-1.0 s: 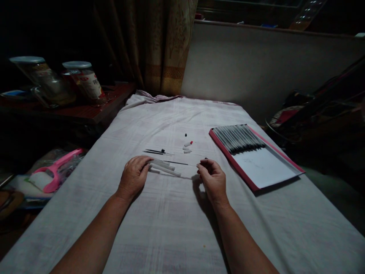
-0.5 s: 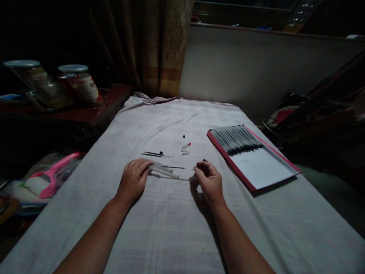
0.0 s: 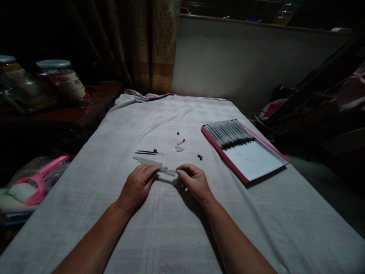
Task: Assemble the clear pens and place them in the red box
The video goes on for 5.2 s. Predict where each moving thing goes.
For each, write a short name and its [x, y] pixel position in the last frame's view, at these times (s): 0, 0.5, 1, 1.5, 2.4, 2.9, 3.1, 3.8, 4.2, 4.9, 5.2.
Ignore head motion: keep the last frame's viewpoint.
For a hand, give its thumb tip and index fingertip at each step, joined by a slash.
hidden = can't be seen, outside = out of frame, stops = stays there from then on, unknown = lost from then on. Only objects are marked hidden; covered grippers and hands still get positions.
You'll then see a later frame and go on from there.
black pen end plug: [201, 158] [201, 158] [201, 158] [200, 158] [176, 167] [176, 168] [176, 169] [175, 169] [175, 170] hidden hidden
left hand: [156, 175]/[161, 169] [156, 177]/[161, 171] [152, 170]/[156, 165] [152, 171]/[156, 166] [154, 173]/[159, 168] stops
right hand: [177, 171]/[177, 172] [172, 177]/[171, 175] [208, 154]/[206, 153] [202, 156]/[201, 156] [178, 168]/[174, 167] [177, 168]/[176, 176] [178, 170]/[174, 168] [178, 171]/[175, 169] [178, 172]/[175, 172] [178, 170]/[178, 181] [178, 171]/[175, 172]

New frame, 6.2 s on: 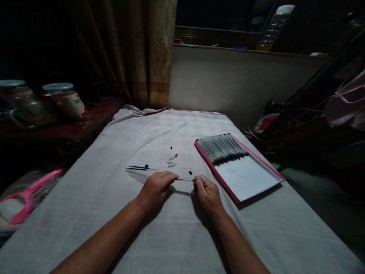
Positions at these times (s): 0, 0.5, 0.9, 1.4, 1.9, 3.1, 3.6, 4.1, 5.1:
clear pen barrel: [184, 180] [188, 176] [192, 171] [189, 175] [174, 186] [169, 191] [233, 140] [228, 140] hidden
clear pen cap: [172, 158] [172, 158] [172, 158] [158, 169] [155, 184] [157, 191] hidden hidden hidden
left hand: [170, 183]/[179, 179] [179, 176]/[184, 172] [173, 157]/[170, 157] [160, 168]/[161, 168] [153, 190]/[157, 187] [157, 194]/[161, 191] [153, 181]/[153, 175] [153, 181]/[154, 178] [131, 168]/[133, 177]
right hand: [196, 176]/[197, 189] [195, 178]/[192, 177] [203, 173]/[200, 174] [200, 175]/[199, 177] [186, 184]/[186, 185] [178, 195]/[172, 198] [232, 145]/[232, 143] [228, 146]/[226, 146] [157, 171]/[157, 171]

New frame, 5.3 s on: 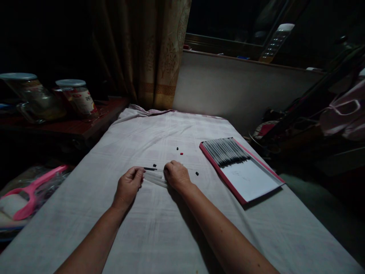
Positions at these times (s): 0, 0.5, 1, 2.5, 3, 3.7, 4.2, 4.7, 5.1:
clear pen barrel: [154, 179] [156, 178] [158, 175] [166, 173] [168, 176] [173, 171] [162, 171] [166, 175] [173, 175]
black ink refill: [152, 170] [180, 170] [181, 170] hidden hidden hidden hidden hidden hidden
clear pen cap: [179, 166] [179, 166] [179, 166] [179, 166] [179, 166] [179, 166] [178, 164] [181, 176] [181, 179]
left hand: [143, 169]/[144, 173] [147, 177]/[151, 173] [148, 176]/[151, 174] [160, 178]/[163, 172] unknown
right hand: [166, 169]/[165, 170] [194, 172]/[193, 171] [197, 171]/[196, 172] [180, 176]/[178, 179] [180, 178]/[178, 180] [178, 176]/[174, 176] [179, 165]/[178, 165] [183, 172]/[182, 173] [182, 179]/[180, 177]

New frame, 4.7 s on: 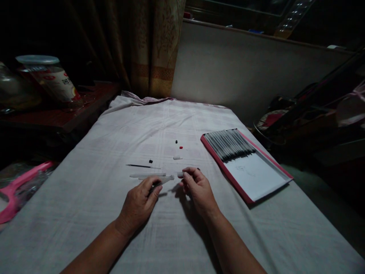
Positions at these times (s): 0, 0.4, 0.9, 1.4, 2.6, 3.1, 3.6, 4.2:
clear pen barrel: [163, 181] [169, 182] [170, 184] [166, 183] [170, 185] stops
black pen end plug: [198, 169] [198, 169] [198, 169] hidden [178, 182] [178, 185] stops
clear pen cap: [181, 175] [180, 178] [179, 183] [186, 179] stops
left hand: [159, 187]/[161, 183] [163, 189]/[165, 184] [163, 191]/[167, 185] [161, 189]/[165, 184] [163, 191]/[168, 187] stops
right hand: [183, 171]/[182, 171] [181, 179]/[179, 176] [181, 182]/[178, 183] [196, 173]/[191, 171] [181, 184]/[176, 187] [180, 187]/[177, 189] [180, 188]/[179, 192] [181, 188]/[178, 185]

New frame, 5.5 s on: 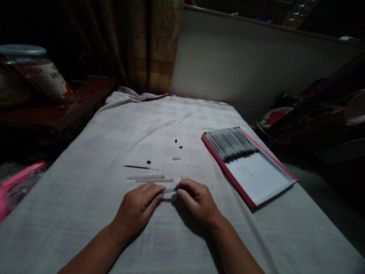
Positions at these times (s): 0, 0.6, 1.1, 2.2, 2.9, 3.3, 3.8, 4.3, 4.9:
clear pen barrel: [169, 190] [172, 185] [171, 182] [205, 165] [178, 184] [176, 190] [175, 190] [217, 151] [216, 145]
clear pen cap: [176, 158] [176, 158] [176, 158] [178, 159] [165, 184] [164, 193] [163, 192] hidden hidden
left hand: [161, 195]/[166, 190] [161, 192]/[160, 190] [157, 188]/[157, 187] [175, 161]/[175, 159] [161, 189]/[165, 185] [159, 196]/[163, 191] [159, 196]/[163, 191] [159, 189]/[162, 177] [159, 189]/[164, 183]
right hand: [179, 191]/[176, 192] [184, 182]/[184, 182] [187, 178]/[188, 178] [215, 166]/[216, 170] [189, 185]/[188, 185] [185, 192]/[184, 191] [185, 191]/[182, 193] [220, 157]/[216, 159] [218, 147]/[217, 149]

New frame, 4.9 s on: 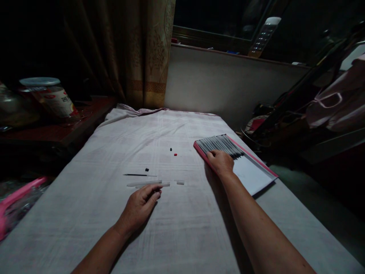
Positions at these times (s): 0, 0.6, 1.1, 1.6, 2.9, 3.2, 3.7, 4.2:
clear pen barrel: [141, 183] [141, 183] [141, 183] [147, 185] [153, 183] [136, 173] [142, 173] [154, 178]
black ink refill: [140, 175] [140, 175] [150, 165] [181, 172] hidden hidden hidden hidden
black pen end plug: [147, 169] [147, 169] [147, 169] [147, 169] [147, 169] [147, 169] [160, 166] [163, 177]
left hand: [158, 192]/[162, 188] [135, 179]/[136, 186] [136, 180]/[138, 179] [141, 187]/[142, 185] [146, 188]/[150, 184] [134, 180]/[137, 176] [138, 181]/[143, 175] [149, 186]/[153, 180]
right hand: [208, 152]/[208, 154] [170, 165]/[168, 165] [165, 169]/[163, 170] [197, 166]/[196, 168] [162, 189]/[158, 175] [155, 173]/[150, 166] [159, 169]/[157, 169] [162, 179]/[159, 175]

